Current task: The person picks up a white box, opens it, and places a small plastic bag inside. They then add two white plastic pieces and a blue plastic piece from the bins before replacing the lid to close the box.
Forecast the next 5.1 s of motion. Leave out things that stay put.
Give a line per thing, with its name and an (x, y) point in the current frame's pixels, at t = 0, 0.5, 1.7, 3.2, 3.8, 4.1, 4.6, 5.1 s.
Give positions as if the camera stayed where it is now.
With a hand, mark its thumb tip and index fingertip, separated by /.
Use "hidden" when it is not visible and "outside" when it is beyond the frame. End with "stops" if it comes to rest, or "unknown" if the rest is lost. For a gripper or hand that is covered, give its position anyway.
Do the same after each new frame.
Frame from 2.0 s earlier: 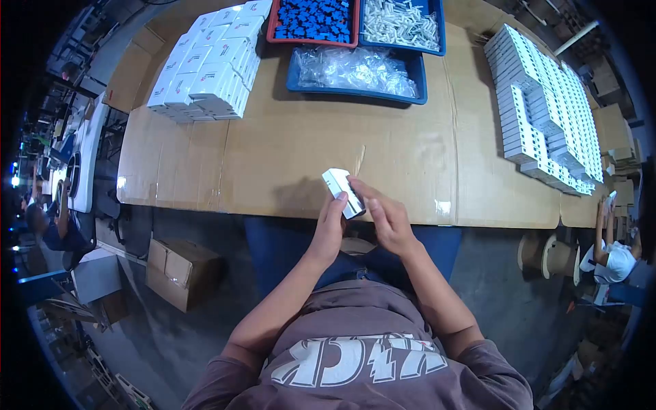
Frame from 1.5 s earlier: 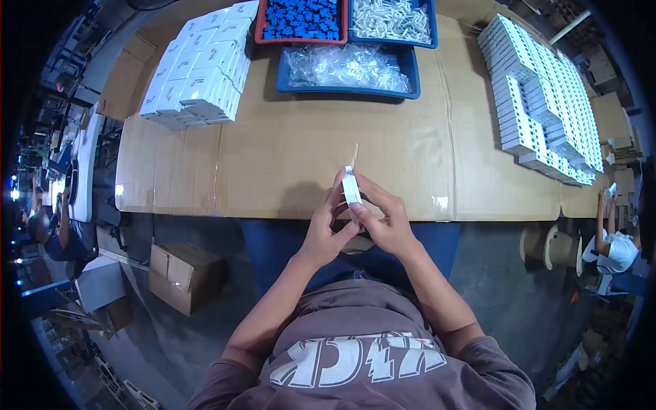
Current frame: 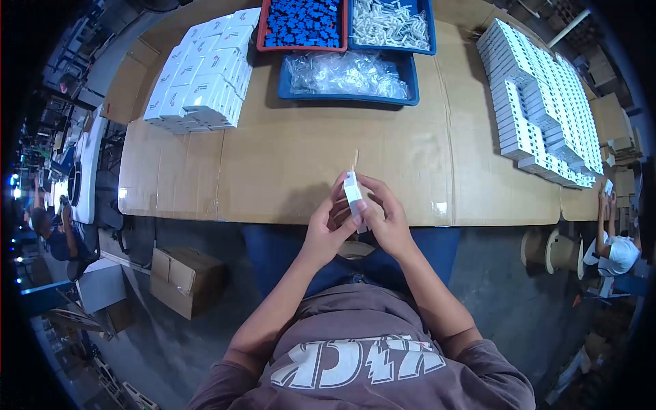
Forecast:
white plastic box base: (353, 199) (349, 206) (330, 205) (324, 212) (337, 198) (341, 212) (341, 198) (343, 200)
white square box lid: (359, 197) (358, 200) (336, 200) (333, 206) (349, 198) (354, 210) (356, 185) (370, 178)
left hand: (362, 216)/(344, 175) (359, 228)/(340, 181) (345, 236)/(320, 177) (316, 227)/(321, 190) (338, 205)/(335, 177) (337, 192)/(341, 182) (321, 182)/(347, 185) (322, 187)/(342, 177)
right hand: (357, 204)/(359, 177) (357, 215)/(355, 186) (328, 211)/(336, 183) (334, 215)/(331, 226) (351, 194)/(341, 211) (361, 185)/(350, 216) (361, 206)/(360, 183) (376, 195)/(373, 187)

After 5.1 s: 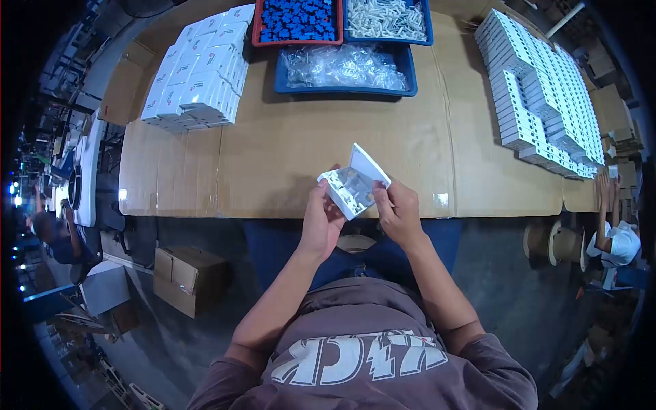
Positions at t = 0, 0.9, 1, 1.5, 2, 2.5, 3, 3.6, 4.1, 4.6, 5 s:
white plastic box base: (342, 193) (314, 185) (311, 187) (309, 179) (307, 184) (303, 167) stops
left hand: (320, 180)/(341, 169) (322, 205)/(299, 166) (321, 207)/(294, 164) (319, 195)/(293, 157) (318, 195)/(288, 161) (316, 181)/(289, 157) (314, 177)/(289, 159) (310, 177)/(289, 160) (310, 178)/(289, 160) (310, 179)/(288, 160) (305, 153)/(298, 143)
right hand: (376, 186)/(373, 179) (381, 172)/(370, 151) (377, 165)/(365, 144) (385, 190)/(380, 171) (388, 190)/(379, 173) (394, 77)/(393, 63) (360, 50)/(381, 53) (388, 63)/(386, 53) (392, 45)/(396, 51) (392, 51)/(399, 59) (404, 62)/(401, 65)

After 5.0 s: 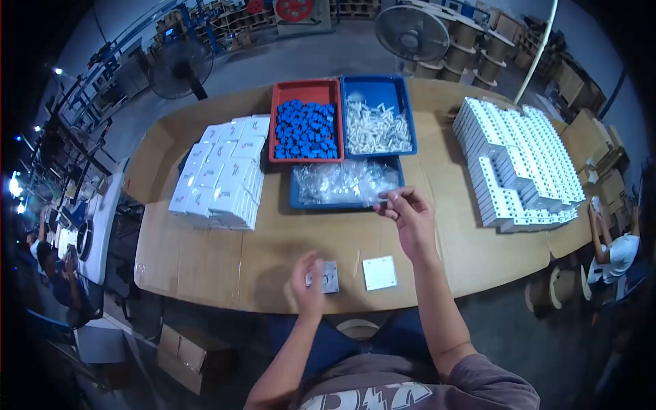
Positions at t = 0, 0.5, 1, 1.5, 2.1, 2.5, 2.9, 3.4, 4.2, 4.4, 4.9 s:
small clear plastic bag: (375, 196) (370, 246) (361, 253) (353, 259) (348, 259) (347, 258) (351, 261) (345, 267) (343, 268) (347, 267) (348, 280)
left hand: (321, 264)/(314, 254) (360, 254)/(361, 253) (354, 262)/(352, 261) (351, 266)/(353, 262) (349, 266)/(351, 264) (353, 269)/(349, 267) (349, 269)/(356, 269) (343, 267)/(345, 262) (336, 267)/(343, 265) (335, 266)/(343, 262) (352, 284)/(352, 265)
right hand: (393, 194)/(391, 196) (389, 245)/(385, 244) (377, 257)/(379, 250) (364, 267)/(362, 261) (356, 274)/(357, 262) (362, 267)/(359, 263) (367, 267)/(367, 260) (362, 267)/(357, 262) (356, 273)/(349, 271) stops

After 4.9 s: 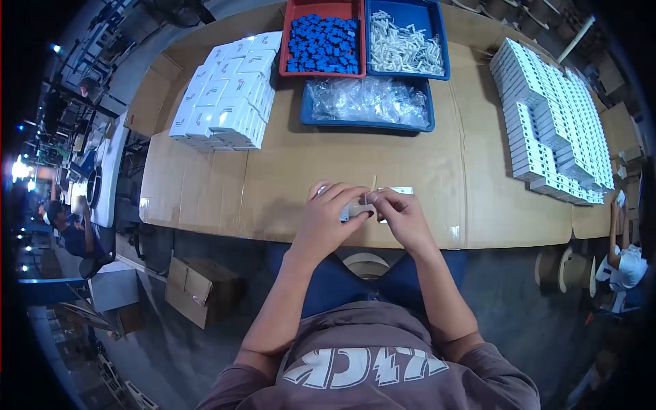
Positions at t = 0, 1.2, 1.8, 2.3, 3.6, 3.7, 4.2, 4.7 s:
small clear plastic bag: (359, 208) (354, 229) (373, 246) (377, 217) (354, 163) (352, 167) (358, 155) (366, 208)
left hand: (363, 214)/(364, 190) (343, 207)/(365, 217) (370, 227)/(391, 242) (367, 195)/(390, 209) (339, 133)/(371, 147) (339, 134)/(370, 146) (345, 138)/(373, 147) (366, 195)/(382, 202)
right hand: (371, 201)/(364, 202) (375, 185)/(367, 187) (420, 59)/(421, 58) (418, 53)/(419, 53) (353, 123)/(354, 143) (344, 131)/(351, 154) (353, 113)/(352, 131) (395, 24)/(394, 24)

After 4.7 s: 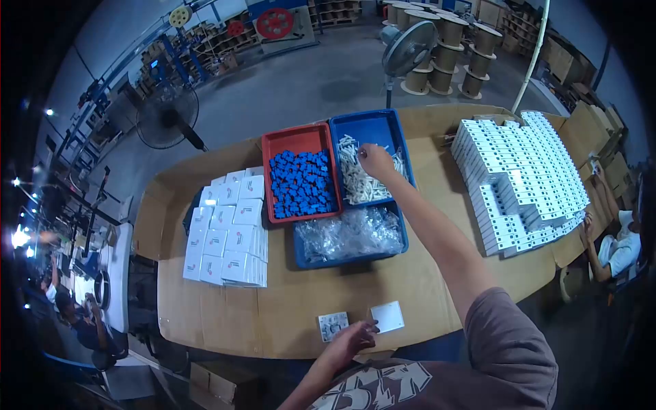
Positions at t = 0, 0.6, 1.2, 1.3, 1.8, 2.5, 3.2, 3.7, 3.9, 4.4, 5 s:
small clear plastic bag: (362, 333) (347, 327) (338, 296) (340, 296) (350, 315) (358, 315) (359, 317) (358, 317) (351, 324) stops
white plastic wall plug: hidden hidden (360, 222) (367, 238) (352, 309) (355, 310) (360, 323) (358, 324) (350, 331) stops
left hand: (360, 325)/(374, 325) (341, 319)/(358, 319) (320, 289)/(343, 283) (319, 290)/(345, 283) (335, 307)/(358, 300) (345, 306)/(366, 303) (347, 306)/(365, 299) (341, 308)/(359, 305) (338, 315)/(356, 312) stops
right hand: (360, 155)/(360, 153) (350, 132)/(352, 129) (364, 224)/(359, 218) (369, 238)/(367, 233) (360, 307)/(361, 301) (355, 307)/(352, 312) (351, 313)/(355, 318) (356, 306)/(350, 301) (369, 280)/(370, 275) (387, 196)/(383, 193) (395, 185)/(392, 180)

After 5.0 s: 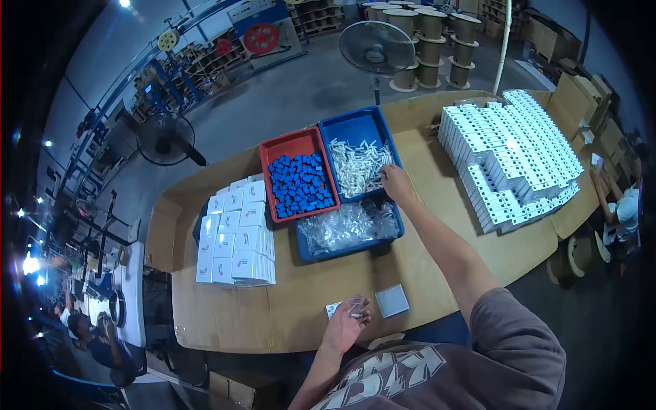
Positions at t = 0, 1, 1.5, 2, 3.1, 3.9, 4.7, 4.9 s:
small clear plastic bag: (358, 307) (354, 298) (356, 304) (356, 302) (356, 300) (362, 293) (354, 289) (352, 287)
white plastic wall plug: (357, 315) (356, 306) (355, 310) (356, 309) (356, 307) (362, 298) (352, 295) (351, 294)
small metal screw: hidden (372, 266) (354, 297) hidden hidden hidden hidden hidden
white plastic wall plug: hidden hidden hidden hidden hidden hidden (352, 164) (356, 209)
left hand: (344, 301)/(360, 298) (340, 289)/(361, 283) (345, 293)/(362, 293) (346, 291)/(362, 289) (343, 292)/(360, 290) (351, 285)/(368, 283) (341, 282)/(359, 279) (339, 278)/(359, 275)
right hand: (385, 175)/(381, 170) (371, 265)/(365, 261) (360, 296)/(354, 291) (351, 294)/(351, 302) (350, 259)/(349, 262) (337, 142)/(333, 140) (341, 164)/(340, 156) (352, 214)/(351, 201)

